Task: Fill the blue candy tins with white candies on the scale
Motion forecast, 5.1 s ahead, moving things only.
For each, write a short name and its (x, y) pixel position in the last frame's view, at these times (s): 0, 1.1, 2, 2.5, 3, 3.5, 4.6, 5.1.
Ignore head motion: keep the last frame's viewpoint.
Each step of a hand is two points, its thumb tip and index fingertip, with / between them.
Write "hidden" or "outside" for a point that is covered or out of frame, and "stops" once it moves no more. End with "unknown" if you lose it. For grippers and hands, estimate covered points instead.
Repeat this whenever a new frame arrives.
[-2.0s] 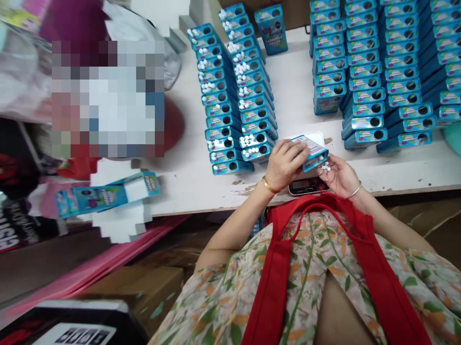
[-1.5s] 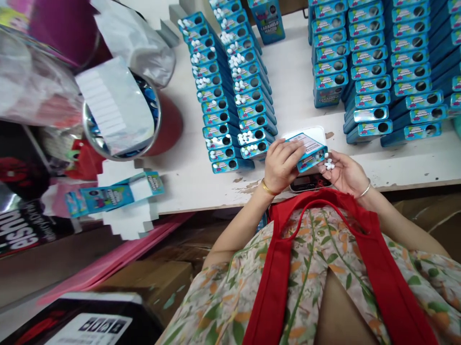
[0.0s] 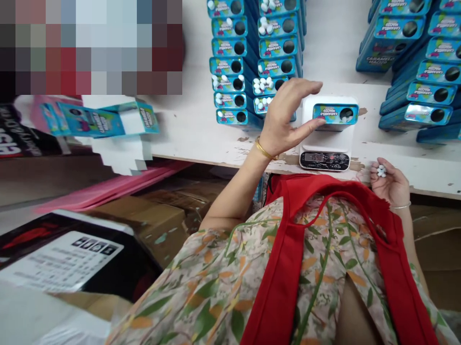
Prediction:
blue candy tin: (335, 115) (392, 63) (392, 58) stops
blue candy tin: hidden hidden (344, 104) (337, 119) stops
handful of white candies: (381, 172) (377, 174) (380, 169) (375, 180) (385, 114) (362, 109) hidden hidden
left hand: (323, 127)/(321, 87) (394, 63)/(407, 25) (338, 115)/(347, 94) (299, 139)/(299, 121) (285, 155)/(285, 142) (283, 154)/(286, 146) (287, 153)/(291, 147) (288, 148)/(293, 143)
right hand: (383, 166)/(384, 162) (380, 167)/(371, 163) (375, 167)/(372, 161) (367, 181)/(367, 173) (358, 121)/(358, 118) (345, 114)/(347, 109) unknown

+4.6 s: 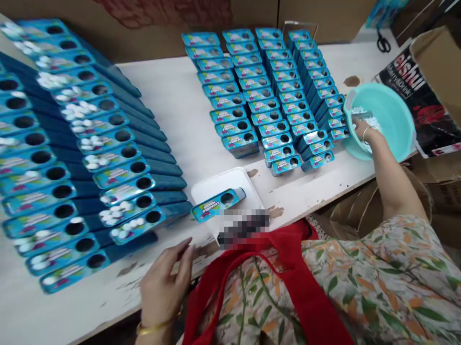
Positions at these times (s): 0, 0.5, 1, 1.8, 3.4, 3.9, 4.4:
handful of white candies: hidden (365, 131) hidden hidden hidden hidden (249, 184)

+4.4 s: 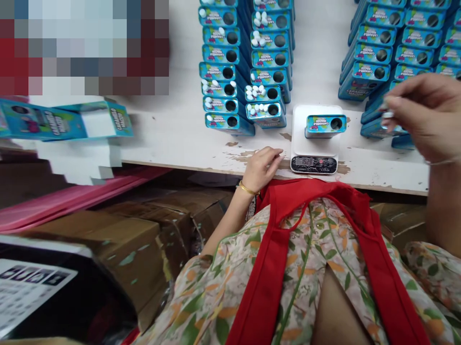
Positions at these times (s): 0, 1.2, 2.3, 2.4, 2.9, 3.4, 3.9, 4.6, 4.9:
blue candy tin: (326, 126) (326, 126) (326, 131) (326, 130) (326, 125) (321, 122) (322, 126) (366, 99) (360, 104)
handful of white candies: (388, 116) hidden (342, 151) (341, 151) (345, 152) (342, 151) (339, 149) (342, 151) (344, 152)
left hand: (282, 158)/(284, 154) (281, 157)/(283, 153) (323, 138)/(326, 131) (322, 140)/(325, 134) (323, 138)/(318, 129) (321, 137)/(318, 132) (315, 140)/(321, 131) (362, 112)/(366, 86) (355, 114)/(357, 91)
right hand: (385, 103)/(393, 99) (374, 135)/(374, 129) (345, 135)/(337, 143) (344, 136)/(337, 143) (347, 136)/(333, 142) (331, 141)/(329, 137) (341, 143)/(336, 144) (337, 148)/(330, 139) (329, 150)/(320, 142)

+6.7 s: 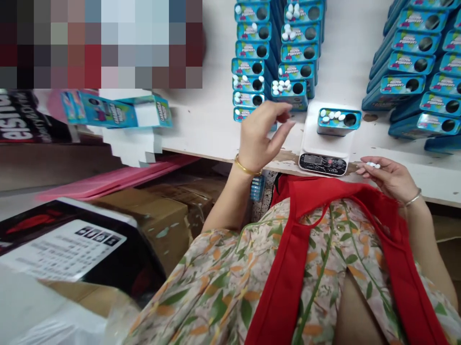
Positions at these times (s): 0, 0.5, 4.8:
handful of white candies: (373, 165) (390, 143) hidden
left hand: (293, 123)/(297, 110) (285, 138)/(286, 133) (296, 132)/(297, 131)
right hand: (364, 167)/(362, 161) (370, 144)/(372, 139) unknown

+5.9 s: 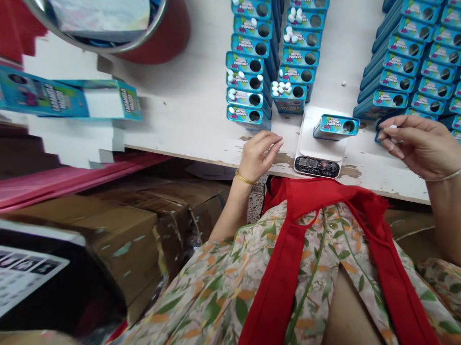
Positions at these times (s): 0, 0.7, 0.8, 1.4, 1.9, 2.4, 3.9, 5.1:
handful of white candies: (393, 127) (362, 122) (359, 121) (381, 134) (380, 138) hidden hidden hidden
left hand: (282, 144)/(284, 142) (286, 143)/(288, 141) (286, 143)/(288, 141) (283, 142)/(286, 141) (290, 143)/(292, 142) (299, 134)/(299, 132) (347, 124)/(350, 117) (336, 140)/(341, 103)
right hand: (385, 131)/(385, 128) (350, 128)/(344, 123) (349, 127)/(341, 120) (378, 128)/(376, 129) (366, 133)/(365, 140) (372, 127)/(363, 129) (355, 177)/(349, 184) (360, 173)/(354, 176)

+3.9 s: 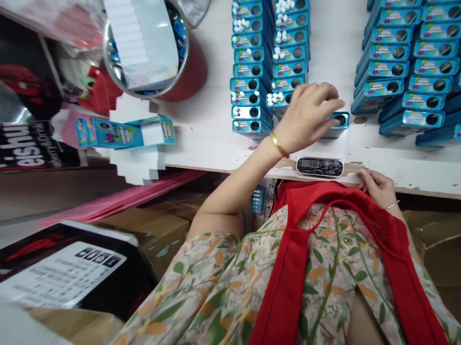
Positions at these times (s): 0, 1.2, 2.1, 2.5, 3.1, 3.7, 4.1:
blue candy tin: (333, 122) (328, 120) (328, 120) (378, 109) stops
blue candy tin: (280, 100) (280, 100) (280, 100) (280, 100) (287, 100) (320, 123) (328, 125)
left hand: (336, 116)/(340, 110) (326, 134)/(329, 98) (329, 132)/(334, 101) (369, 121)/(384, 99) (300, 108)/(297, 99) (322, 124)/(321, 128) (326, 126)/(326, 109)
right hand: (361, 172)/(358, 181) (366, 167)/(362, 172) (366, 166)/(362, 172) (369, 167)/(360, 175) (369, 167)/(361, 173) stops

